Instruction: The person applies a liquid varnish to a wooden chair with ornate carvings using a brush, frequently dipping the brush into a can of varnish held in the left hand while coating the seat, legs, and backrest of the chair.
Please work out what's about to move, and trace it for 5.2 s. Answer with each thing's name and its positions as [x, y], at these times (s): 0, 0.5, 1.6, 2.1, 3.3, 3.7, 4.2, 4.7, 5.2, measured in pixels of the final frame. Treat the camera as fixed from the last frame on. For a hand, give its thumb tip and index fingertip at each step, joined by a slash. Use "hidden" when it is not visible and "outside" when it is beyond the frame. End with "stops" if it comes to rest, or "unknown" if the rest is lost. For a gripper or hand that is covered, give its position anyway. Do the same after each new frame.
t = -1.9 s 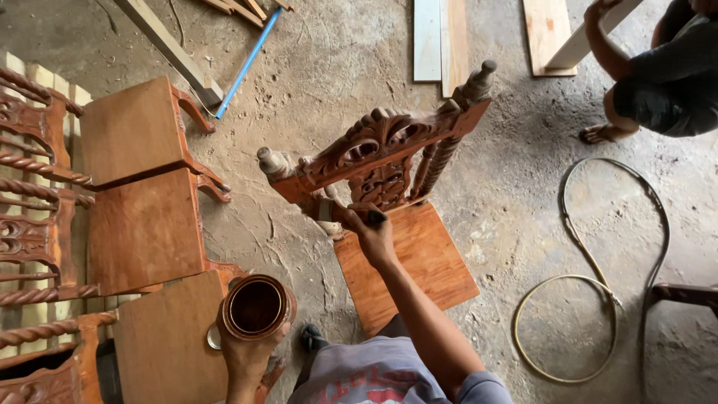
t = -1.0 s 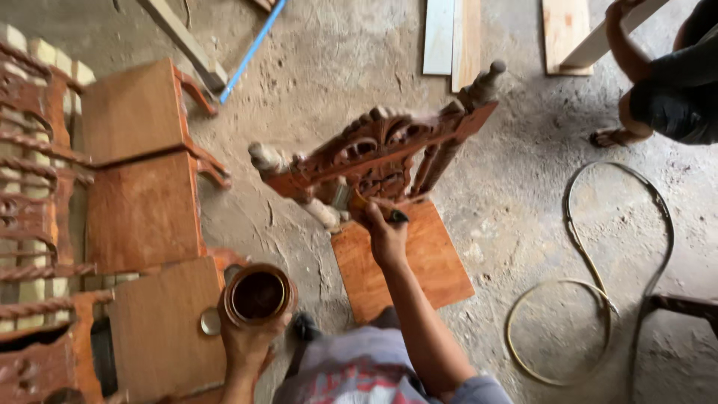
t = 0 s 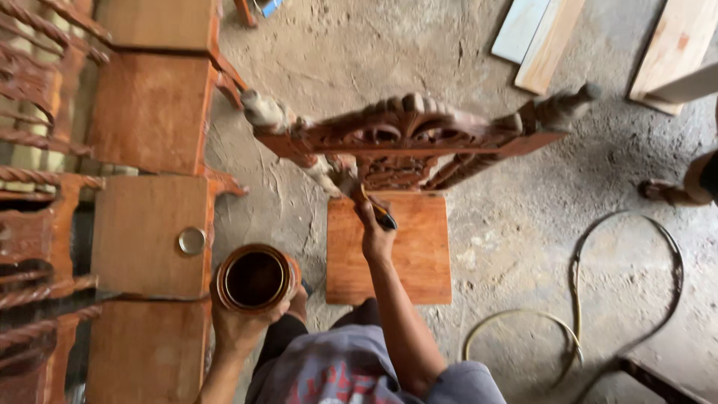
open varnish can: [256, 279] [260, 282] [235, 282] [213, 265] [198, 270] [213, 265] [194, 269] [189, 272] [190, 276]
paintbrush with black-tipped handle: [362, 199] [372, 215] [348, 208] [368, 212] [388, 220] [355, 212] [346, 206] [374, 214] [383, 216]
left hand: [289, 299]/[266, 266] [291, 302]/[255, 265] [259, 307]/[232, 262] [234, 285]/[212, 246] [225, 288]/[187, 244] [230, 290]/[196, 241] [218, 287]/[179, 244] [206, 292]/[192, 249] [208, 301]/[177, 249]
right hand: [367, 209]/[369, 203] [379, 218]/[379, 212] [340, 216]/[348, 202] [370, 217]/[372, 213] [386, 225]/[387, 220] [355, 216]/[353, 213] [342, 212]/[339, 202] [364, 227]/[360, 221] [383, 213]/[390, 211]

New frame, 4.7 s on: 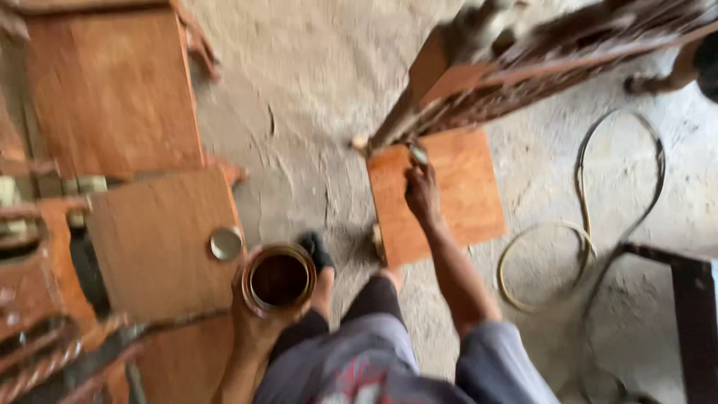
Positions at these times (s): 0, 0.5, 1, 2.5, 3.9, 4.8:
open varnish can: [278, 279] [290, 283] [284, 281] [277, 282] [311, 273] [329, 273]
paintbrush with black-tipped handle: [418, 165] [425, 166] [404, 167] [438, 166] [436, 170] [446, 155]
left hand: [307, 296]/[269, 252] [319, 305]/[263, 256] [312, 305]/[256, 257] [304, 307]/[247, 264] [335, 300]/[283, 251] [364, 297]/[324, 253]
right hand: [409, 181]/[405, 176] [425, 162]/[430, 159] [400, 181]/[396, 174] [435, 162]/[441, 162] [433, 172]/[431, 168] [430, 174]/[430, 164]

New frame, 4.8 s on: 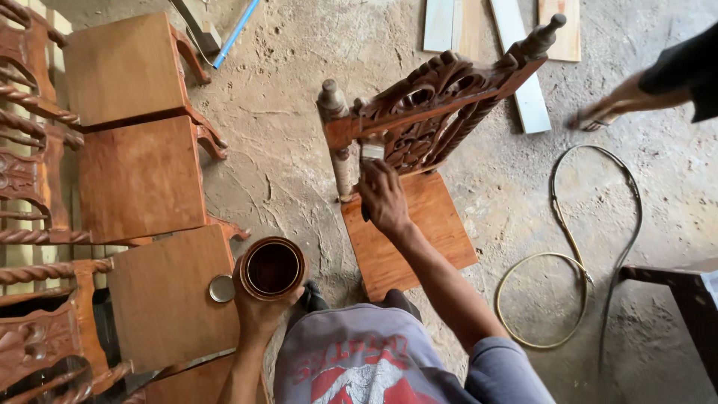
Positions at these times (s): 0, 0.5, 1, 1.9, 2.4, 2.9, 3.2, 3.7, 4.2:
open varnish can: [273, 268] [300, 267] [304, 271] [317, 262] [319, 270] [330, 277] [328, 277] [330, 278] [329, 269]
paintbrush with black-tipped handle: [369, 172] [382, 168] [412, 167] [387, 173] [408, 153] [367, 194] [379, 174] [378, 174] [379, 182]
left hand: [303, 286]/[269, 254] [330, 285]/[277, 251] [335, 284]/[276, 259] [349, 276]/[294, 248] [349, 279]/[298, 254] [361, 283]/[309, 262] [361, 280]/[299, 270] [364, 281]/[304, 268] [365, 274]/[302, 259]
right hand: [360, 189]/[359, 181] [386, 188]/[385, 185] [406, 179]/[412, 181] [393, 178]/[398, 176] [418, 152]/[423, 149] [369, 206]/[368, 204] [381, 186]/[378, 186] [377, 175]/[377, 173] [377, 180]/[378, 176]

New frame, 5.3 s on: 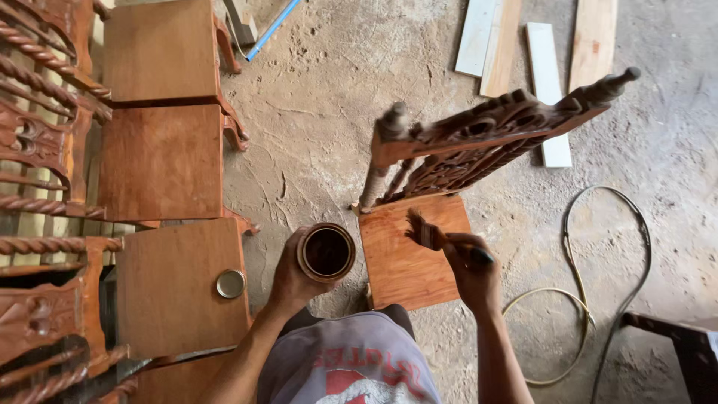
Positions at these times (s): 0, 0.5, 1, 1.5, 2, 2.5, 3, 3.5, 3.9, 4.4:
open varnish can: [325, 251] [324, 247] [326, 246] [332, 247] [335, 256] [333, 260] [338, 261] [344, 259] [338, 235] [302, 224]
paintbrush with black-tipped handle: [444, 241] [361, 263] [422, 251] [351, 270] [350, 266] [348, 270] [368, 260] [399, 257] [407, 251] [446, 222]
left hand: [343, 277]/[319, 229] [336, 274]/[301, 222] [341, 272]/[304, 221] [344, 274]/[314, 220] [345, 281]/[314, 228] [345, 282]/[312, 232] [349, 285]/[317, 233] [354, 282]/[324, 229] [351, 259]/[314, 210] [322, 250]/[280, 203]
right hand: [447, 244]/[452, 235] [376, 294]/[364, 283] [425, 261]/[429, 250] [370, 312]/[357, 295] [364, 300]/[349, 287] [361, 300]/[345, 288] [371, 264]/[374, 258] [403, 246]/[405, 247] [420, 246]/[420, 241] [453, 230]/[460, 222]

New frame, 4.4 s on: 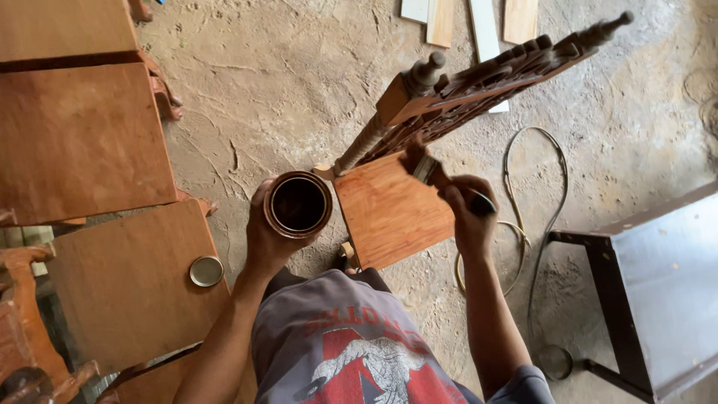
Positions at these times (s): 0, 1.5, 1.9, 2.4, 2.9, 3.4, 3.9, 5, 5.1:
open varnish can: [297, 204] [274, 224] [277, 232] [280, 230] [284, 223] [311, 218] [331, 216] [342, 229] [339, 225]
paintbrush with black-tipped handle: [442, 181] [445, 135] [423, 148] [415, 148] [403, 159] [394, 165] [387, 169] [373, 163] [384, 152]
left hand: [322, 229]/[270, 184] [297, 246]/[245, 203] [300, 254]/[249, 209] [300, 253]/[254, 205] [308, 245]/[262, 197] [333, 242]/[288, 192] [351, 240]/[308, 189] [362, 235]/[328, 201] [361, 236]/[334, 202]
right hand: [450, 189]/[454, 179] [428, 148]/[428, 141] [412, 160]/[409, 152] [403, 159]/[402, 153] [394, 168]/[395, 161] [386, 174]/[387, 167] [383, 176]/[381, 168] [371, 168]/[368, 162] [375, 167]/[371, 162]

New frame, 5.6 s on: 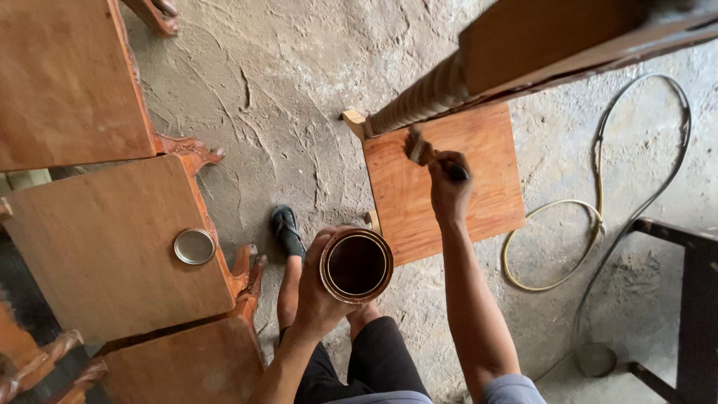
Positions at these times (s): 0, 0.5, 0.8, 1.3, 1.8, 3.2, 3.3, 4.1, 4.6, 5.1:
open varnish can: [356, 265] [362, 270] [353, 260] [363, 261] [377, 261] [441, 372] [447, 369] [445, 339] [385, 306] [342, 322]
paintbrush with black-tipped handle: [433, 158] [416, 145] [404, 152] [378, 175] [483, 256] [456, 347] [463, 352] [541, 338] [523, 272] [468, 158]
left hand: [386, 284]/[352, 232] [387, 298]/[341, 238] [378, 290]/[335, 233] [386, 283]/[342, 233] [391, 289]/[360, 228] [450, 378]/[445, 363] [455, 375]/[459, 358] [437, 346]/[438, 332] [422, 327]/[358, 281] [384, 343]/[315, 291]
right hand: [429, 165]/[433, 161] [417, 150]/[419, 143] [412, 164]/[412, 159] [375, 192]/[372, 187] [496, 259]/[495, 248] [461, 375]/[447, 363] [466, 380]/[453, 366] [546, 326]/[560, 310] [543, 284]/[536, 259] [460, 162]/[462, 148]

